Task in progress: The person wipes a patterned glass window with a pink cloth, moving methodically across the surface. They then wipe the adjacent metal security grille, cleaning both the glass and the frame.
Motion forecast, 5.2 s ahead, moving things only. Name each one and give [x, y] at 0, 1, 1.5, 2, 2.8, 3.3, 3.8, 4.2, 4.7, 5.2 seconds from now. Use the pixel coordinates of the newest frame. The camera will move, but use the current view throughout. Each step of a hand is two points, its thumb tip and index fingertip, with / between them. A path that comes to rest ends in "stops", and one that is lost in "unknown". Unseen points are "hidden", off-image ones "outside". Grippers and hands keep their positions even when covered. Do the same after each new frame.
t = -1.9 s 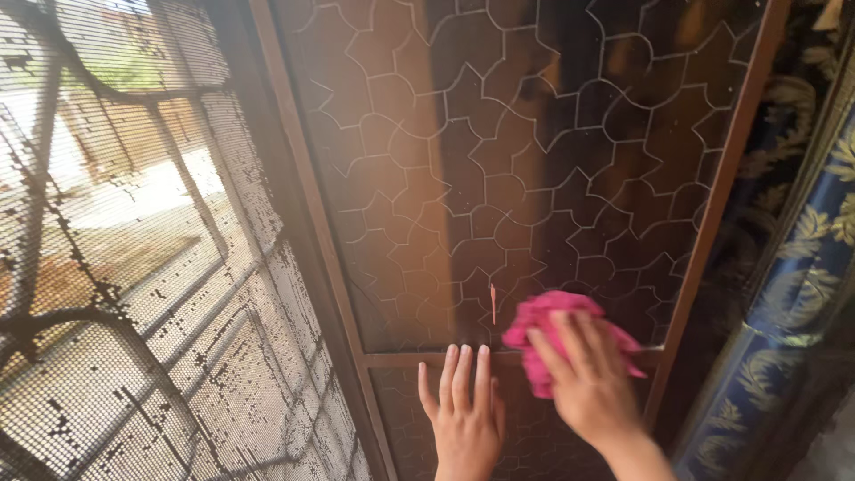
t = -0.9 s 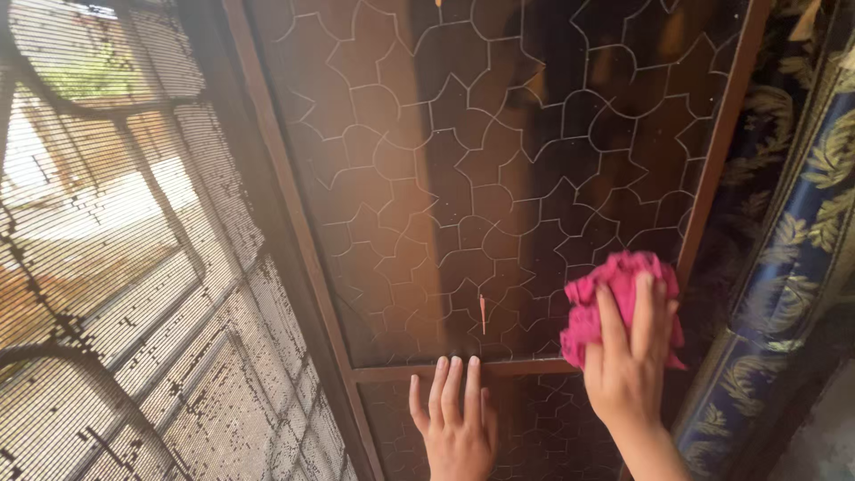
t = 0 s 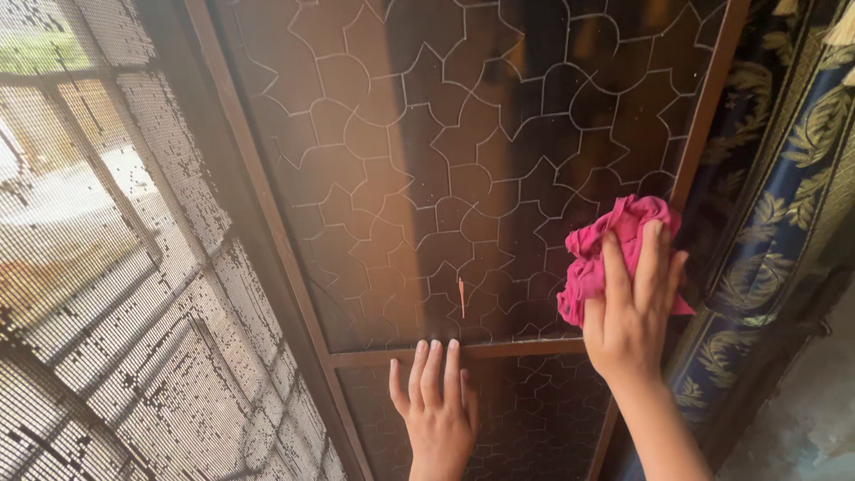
pink cloth: [620, 259] [545, 310] [478, 313] [469, 296] [450, 314] [426, 287] [337, 322] [488, 313] [369, 334] [337, 327]
left hand: [463, 374]/[450, 343] [459, 380]/[446, 348] [456, 365]/[452, 335] [474, 326]/[470, 280] [479, 351]/[479, 307] [471, 314]/[445, 271] [383, 331]/[343, 298] [511, 354]/[514, 310] [409, 351]/[374, 320] [377, 345]/[336, 308]
right hand: [596, 289]/[611, 241] [528, 342]/[529, 293] [496, 353]/[501, 298] [570, 309]/[571, 277] [643, 264]/[685, 223] [651, 276]/[683, 237] [655, 275]/[665, 245] [641, 267]/[637, 265] [650, 267]/[644, 267] [647, 268]/[637, 270]

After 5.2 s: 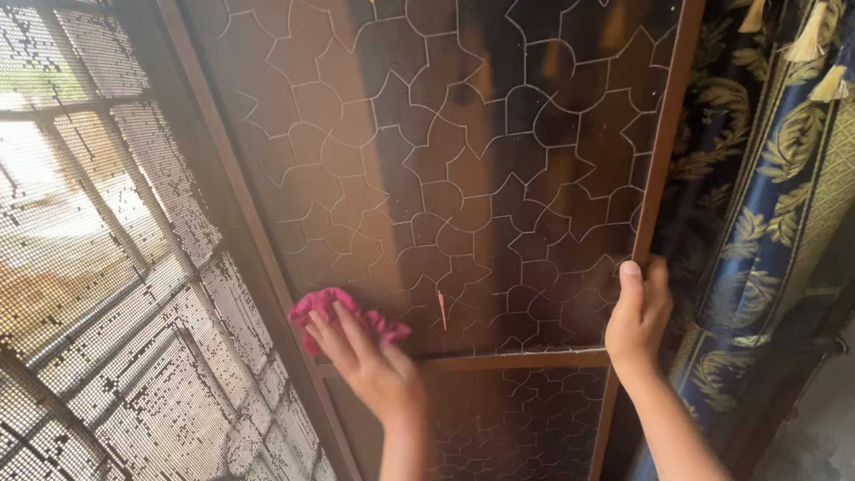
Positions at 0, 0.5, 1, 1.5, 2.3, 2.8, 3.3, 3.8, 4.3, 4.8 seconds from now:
pink cloth: [341, 322] [516, 314] [442, 297] [482, 319] [551, 305] [594, 269] [537, 222] [486, 300] [590, 261] [473, 113]
left hand: [378, 338]/[340, 304] [536, 367]/[542, 320] [485, 315]/[448, 278] [516, 364]/[512, 314] [569, 347]/[575, 295] [615, 322]/[622, 267] [576, 270]/[553, 214] [524, 330]/[492, 283] [614, 310]/[621, 255] [518, 157]/[486, 84]
right hand: [631, 265]/[624, 268] [624, 269]/[619, 268] [632, 269]/[620, 268] [643, 271]/[621, 267] [658, 279]/[637, 258] [656, 279]/[635, 259] [650, 275]/[628, 260] [657, 280]/[633, 265] [651, 280]/[630, 259] [648, 275]/[623, 264]

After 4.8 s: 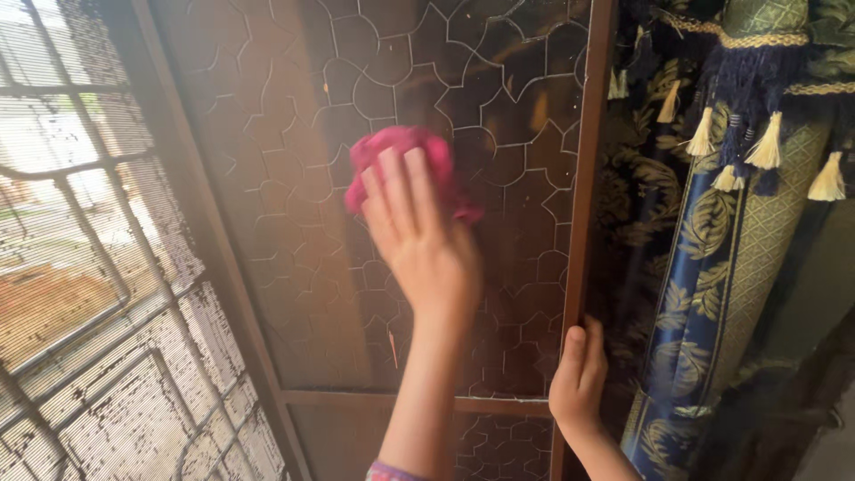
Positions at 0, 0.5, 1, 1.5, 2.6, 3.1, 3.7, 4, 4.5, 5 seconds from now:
pink cloth: [405, 174] [484, 292] [413, 147] [540, 81] [578, 213] [591, 248] [601, 191] [575, 303] [600, 214] [587, 221]
left hand: [447, 212]/[412, 152] [496, 345]/[512, 295] [457, 202]/[435, 134] [558, 149]/[574, 53] [604, 265]/[603, 176] [577, 295]/[589, 231] [501, 284]/[481, 236] [499, 291]/[477, 247] stops
right hand: [579, 330]/[565, 318] [582, 334]/[573, 315] [589, 330]/[579, 313] [602, 324]/[587, 312] [626, 329]/[635, 299] [577, 357]/[597, 281] [601, 185]/[630, 128] [575, 288]/[600, 257] [630, 196]/[628, 177] [607, 201]/[610, 193]

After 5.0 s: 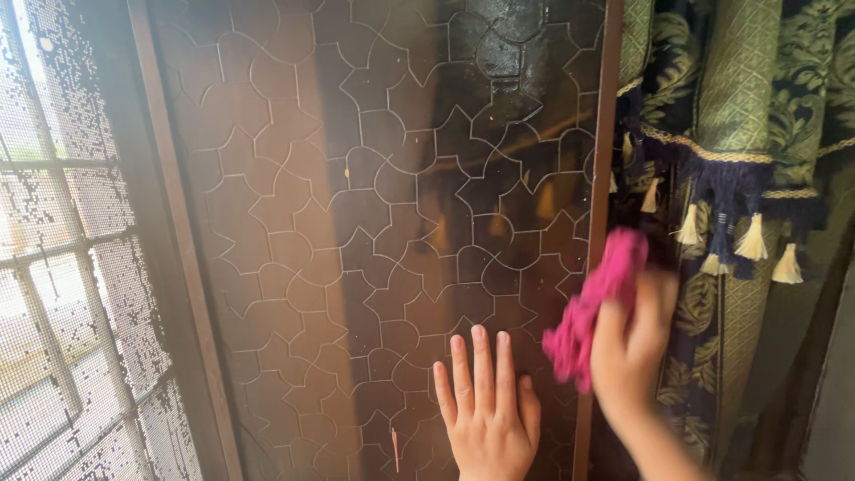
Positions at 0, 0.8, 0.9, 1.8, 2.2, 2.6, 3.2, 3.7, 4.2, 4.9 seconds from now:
pink cloth: [596, 309] [599, 259] [599, 245] [626, 119] [638, 177] [662, 94] [613, 299] [602, 427] [603, 468] outside
left hand: [521, 378]/[498, 335] [517, 374]/[494, 333] [518, 376]/[495, 335] [520, 381]/[500, 345] [523, 383]/[503, 345] [530, 382]/[506, 345] [522, 396]/[500, 357] [528, 406]/[503, 361] [532, 435]/[508, 388] outside
right hand: [612, 291]/[611, 285] [613, 245]/[624, 222] [617, 233]/[629, 210] [653, 89]/[663, 61] [665, 140]/[666, 122] [691, 62]/[687, 33] [631, 295]/[636, 268] [610, 426]/[623, 400] [607, 470]/[617, 442] outside

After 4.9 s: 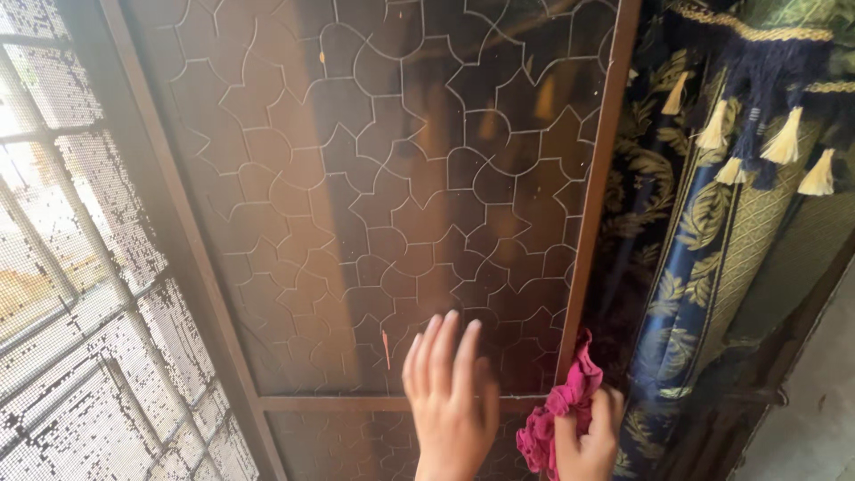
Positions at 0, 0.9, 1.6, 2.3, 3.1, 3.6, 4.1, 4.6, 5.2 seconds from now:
pink cloth: [561, 412] [561, 350] [523, 309] [475, 328] [468, 369] [450, 340] [358, 318] [291, 352] [309, 388]
left hand: [482, 365]/[472, 326] [445, 435]/[437, 387] [447, 439]/[442, 392] [448, 443]/[444, 395] [450, 449]/[443, 401] [439, 392]/[427, 348] [387, 353]/[366, 316] [311, 393]/[286, 351] [319, 413]/[318, 388]
right hand: [565, 398]/[583, 376] [563, 373]/[577, 353] [533, 339]/[524, 308] [488, 353]/[471, 327] [474, 390]/[454, 365] [478, 397]/[471, 351] [535, 327]/[560, 293] stops

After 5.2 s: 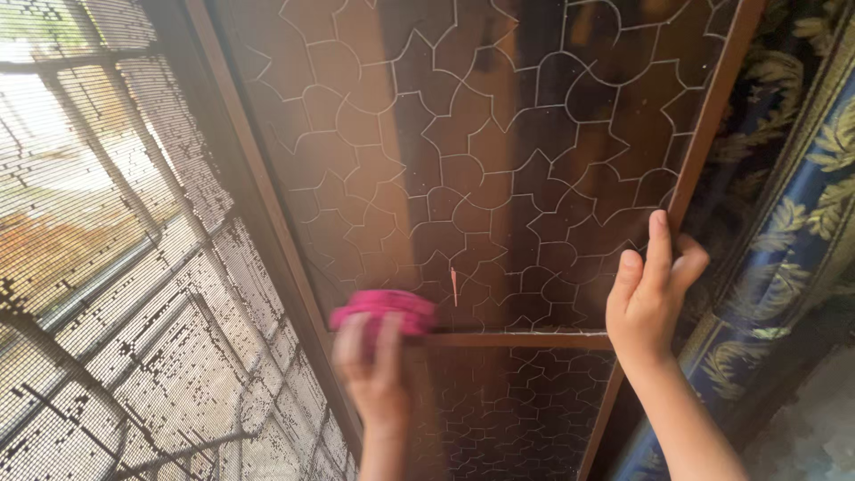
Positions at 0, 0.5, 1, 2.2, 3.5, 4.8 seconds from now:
pink cloth: [383, 318] [474, 335] [403, 305] [368, 278] [477, 309] [517, 301]
left hand: [394, 342]/[394, 317] [485, 370]/[498, 333] [428, 337]/[403, 305] [393, 312]/[370, 272] [493, 344]/[497, 301] [533, 333]/[548, 284]

